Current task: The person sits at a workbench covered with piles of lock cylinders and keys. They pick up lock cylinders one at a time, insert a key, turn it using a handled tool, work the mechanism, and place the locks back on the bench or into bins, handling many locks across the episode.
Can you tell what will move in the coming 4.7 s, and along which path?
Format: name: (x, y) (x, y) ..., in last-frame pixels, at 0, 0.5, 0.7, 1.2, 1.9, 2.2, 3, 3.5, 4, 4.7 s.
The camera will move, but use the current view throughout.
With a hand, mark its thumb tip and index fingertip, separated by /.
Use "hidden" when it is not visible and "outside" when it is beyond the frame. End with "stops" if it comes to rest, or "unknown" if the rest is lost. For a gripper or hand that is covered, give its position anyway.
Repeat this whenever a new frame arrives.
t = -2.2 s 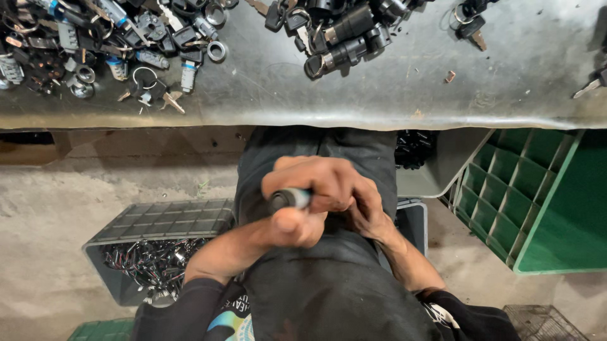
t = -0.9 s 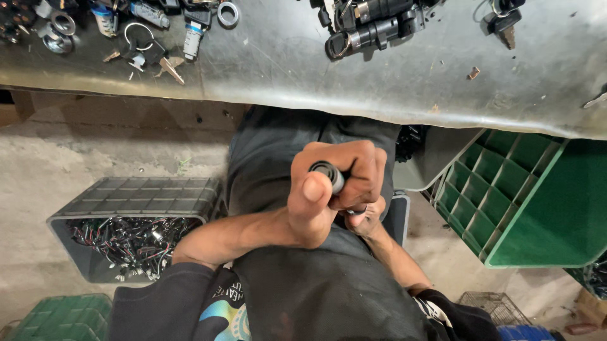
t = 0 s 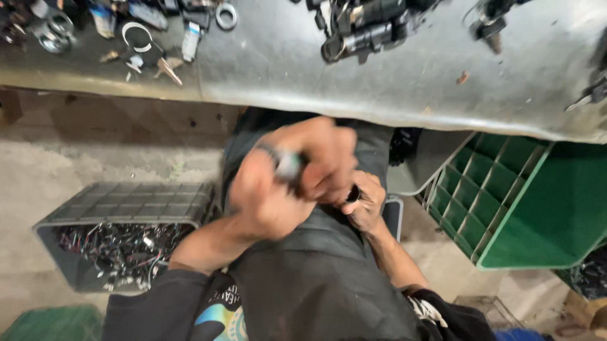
gray-handled screwdriver: (285, 165) (336, 170) (335, 175) (27, 24) (362, 162) (367, 168) (331, 165) (320, 160) (292, 128) (364, 155)
black lock housing: (352, 194) (398, 147) (416, 147) (425, 137) (373, 152) (406, 174) hidden hidden hidden hidden
silver and blue lock core with key: hidden (368, 158) (383, 162) outside hidden hidden hidden hidden hidden hidden
bunch of black locks with keys: hidden hidden hidden hidden hidden hidden hidden (420, 15) (441, 142) (406, 137)
left hand: (274, 163)/(307, 186) (367, 169)/(362, 148) (365, 171)/(362, 157) outside (386, 172)/(392, 132) (391, 177)/(402, 143) (358, 157)/(357, 149) (346, 151)/(343, 144) (331, 119)/(329, 113) (375, 153)/(397, 117)
right hand: (343, 210)/(338, 176) (418, 161)/(396, 124) (442, 161)/(419, 127) (437, 157)/(427, 123) (360, 159)/(400, 140) (390, 173)/(423, 166) (453, 68)/(512, 43) (417, 39)/(450, 14) (414, 156)/(443, 109) (406, 144)/(397, 100)

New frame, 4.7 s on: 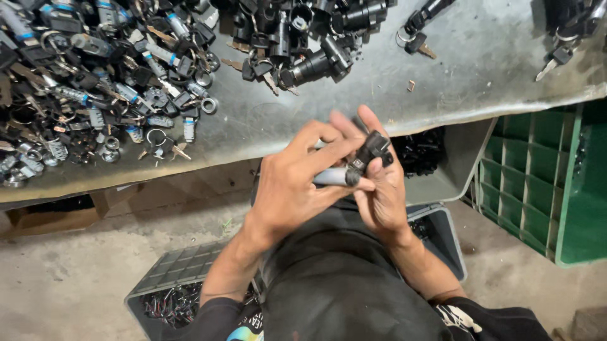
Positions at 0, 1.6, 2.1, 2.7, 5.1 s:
gray-handled screwdriver: (334, 177) outside (361, 35) (338, 49) outside
bunch of black locks with keys: (372, 152) (379, 169) (409, 147) (409, 152) (395, 178)
left hand: (347, 172)/(347, 139) outside (334, 28)/outside (385, 49)/outside outside
right hand: (374, 157)/(364, 121) (373, 182)/(363, 142) (411, 146)/(404, 113) (416, 166)/(413, 125) (404, 199)/(385, 136)

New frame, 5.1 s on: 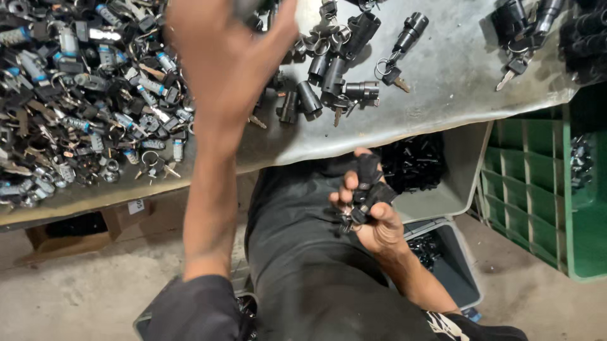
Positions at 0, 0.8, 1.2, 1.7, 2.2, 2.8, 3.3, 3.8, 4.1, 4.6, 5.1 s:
gray-handled screwdriver: (247, 8) (368, 13) (351, 24) (318, 45) (271, 75) hidden hidden hidden (335, 196) (306, 193) (263, 152)
bunch of black locks with keys: (368, 189) (364, 191) (369, 185) (364, 181) (374, 172) (366, 181) (358, 185) (350, 180) (360, 187) (351, 197) (330, 196)
left hand: (293, 15)/(271, 5) (372, 32)/(355, 18) (300, 26)/(285, 9) unknown
right hand: (375, 209)/(360, 151) (376, 213)/(361, 154) (384, 203)/(364, 147) (382, 197)/(359, 139) (393, 188)/(377, 129) (386, 192)/(365, 141) (376, 196)/(352, 140) (383, 192)/(350, 139) (392, 182)/(342, 156) (375, 197)/(340, 153) (364, 199)/(322, 142)

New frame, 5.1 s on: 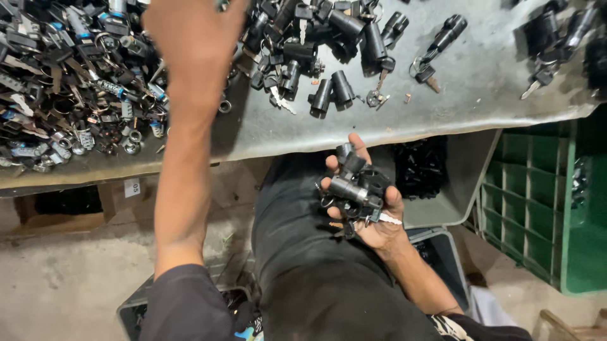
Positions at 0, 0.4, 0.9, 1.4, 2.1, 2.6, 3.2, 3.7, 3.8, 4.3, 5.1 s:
gray-handled screwdriver: (311, 132) (279, 90) (360, 214) (446, 266) (406, 229) (338, 203) (287, 195) (312, 187) (305, 179) (188, 153) (243, 212)
bunch of black locks with keys: (357, 188) (364, 187) (371, 211) (438, 264) hidden hidden hidden hidden hidden hidden hidden
black lock barrel: (342, 90) (342, 90) (342, 90) (342, 90) (342, 90) (342, 90) (369, 81) (406, 139) (408, 156) (362, 207) (337, 211)
left hand: outside (312, 98)/(295, 75) (376, 229)/(382, 202) (447, 298)/(480, 264) (416, 241)/(425, 230) (362, 206)/(360, 197) (309, 192)/(306, 183) (337, 185)/(334, 174) (333, 180)/(333, 173) (134, 148)/(198, 147) (240, 219)/(270, 214)
right hand: (395, 191)/(351, 135) (411, 188)/(359, 137) (401, 214)/(360, 167) (468, 285)/(454, 232) (465, 326)/(439, 307) (427, 180)/(440, 178) (363, 105)/(382, 77) (419, 155)/(412, 131) (410, 172)/(426, 147) (340, 227)/(363, 188) (328, 223)/(338, 198)

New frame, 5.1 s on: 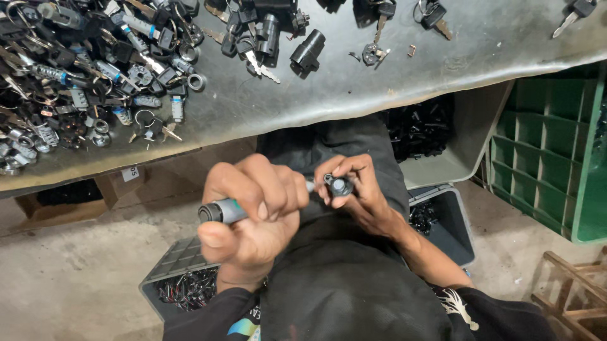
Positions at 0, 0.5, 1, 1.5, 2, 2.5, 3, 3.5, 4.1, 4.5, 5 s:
gray-handled screwdriver: (226, 210) (393, 65) (132, 37) (221, 62) (209, 112) (290, 178) (295, 183) (304, 184) (201, 187) (243, 234) (277, 211)
black lock barrel: (340, 186) (383, 161) (382, 157) (346, 171) (346, 167) (377, 145) (384, 146) (387, 156) (365, 186) (352, 199) (352, 204)
pair of keys on a ring: hidden hidden hidden (229, 42) (239, 88) (338, 162) (336, 158) (346, 164) hidden hidden hidden
left hand: (220, 223)/(261, 205) (374, 61)/(385, 46) (138, 34)/outside (223, 67)/(218, 32) (228, 92)/(219, 88) (327, 173)/(328, 164) (337, 170)/(330, 164) (345, 176)/(339, 171) (157, 165)/(201, 174) (178, 271)/(283, 237) (243, 217)/(308, 219)
right hand: (331, 199)/(341, 170) (366, 167)/(385, 149) (369, 169)/(367, 136) (332, 186)/(326, 160) (334, 179)/(328, 161) (411, 137)/(378, 125) (413, 146)/(384, 128) (408, 164)/(386, 152) (350, 205)/(341, 172) (335, 211)/(330, 187) (334, 214)/(335, 198)

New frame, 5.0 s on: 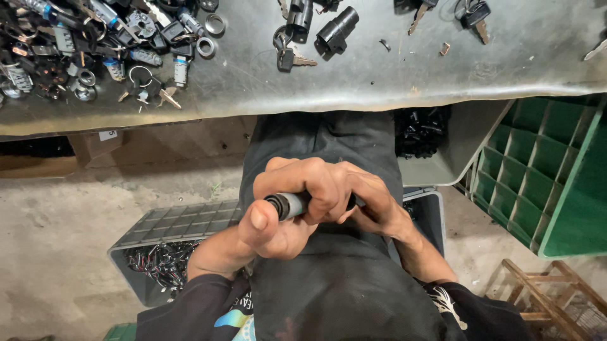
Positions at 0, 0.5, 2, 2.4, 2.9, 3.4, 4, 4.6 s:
gray-handled screwdriver: (287, 205) (258, 206) (333, 169) (247, 202) (159, 242) (174, 182) (268, 93) (323, 95)
black lock barrel: (351, 200) (353, 184) hidden (359, 199) (329, 164) (365, 141) (420, 106) (451, 137)
black lock barrel: (337, 32) (337, 32) (337, 32) (337, 32) (337, 32) (337, 32) (337, 32) (358, 71)
left hand: (255, 209)/(316, 214) (208, 228)/(300, 212) (351, 167)/(341, 178) (221, 229)/(285, 209) (194, 234)/(213, 219) (196, 164)/(201, 178) (287, 87)/(276, 70) (351, 92)/(342, 63)
right hand: (331, 207)/(335, 192) (338, 196)/(336, 167) (334, 197)/(332, 181) (356, 219)/(347, 190) (331, 183)/(314, 150) outside (382, 90)/(409, 77) (447, 133)/(461, 119)

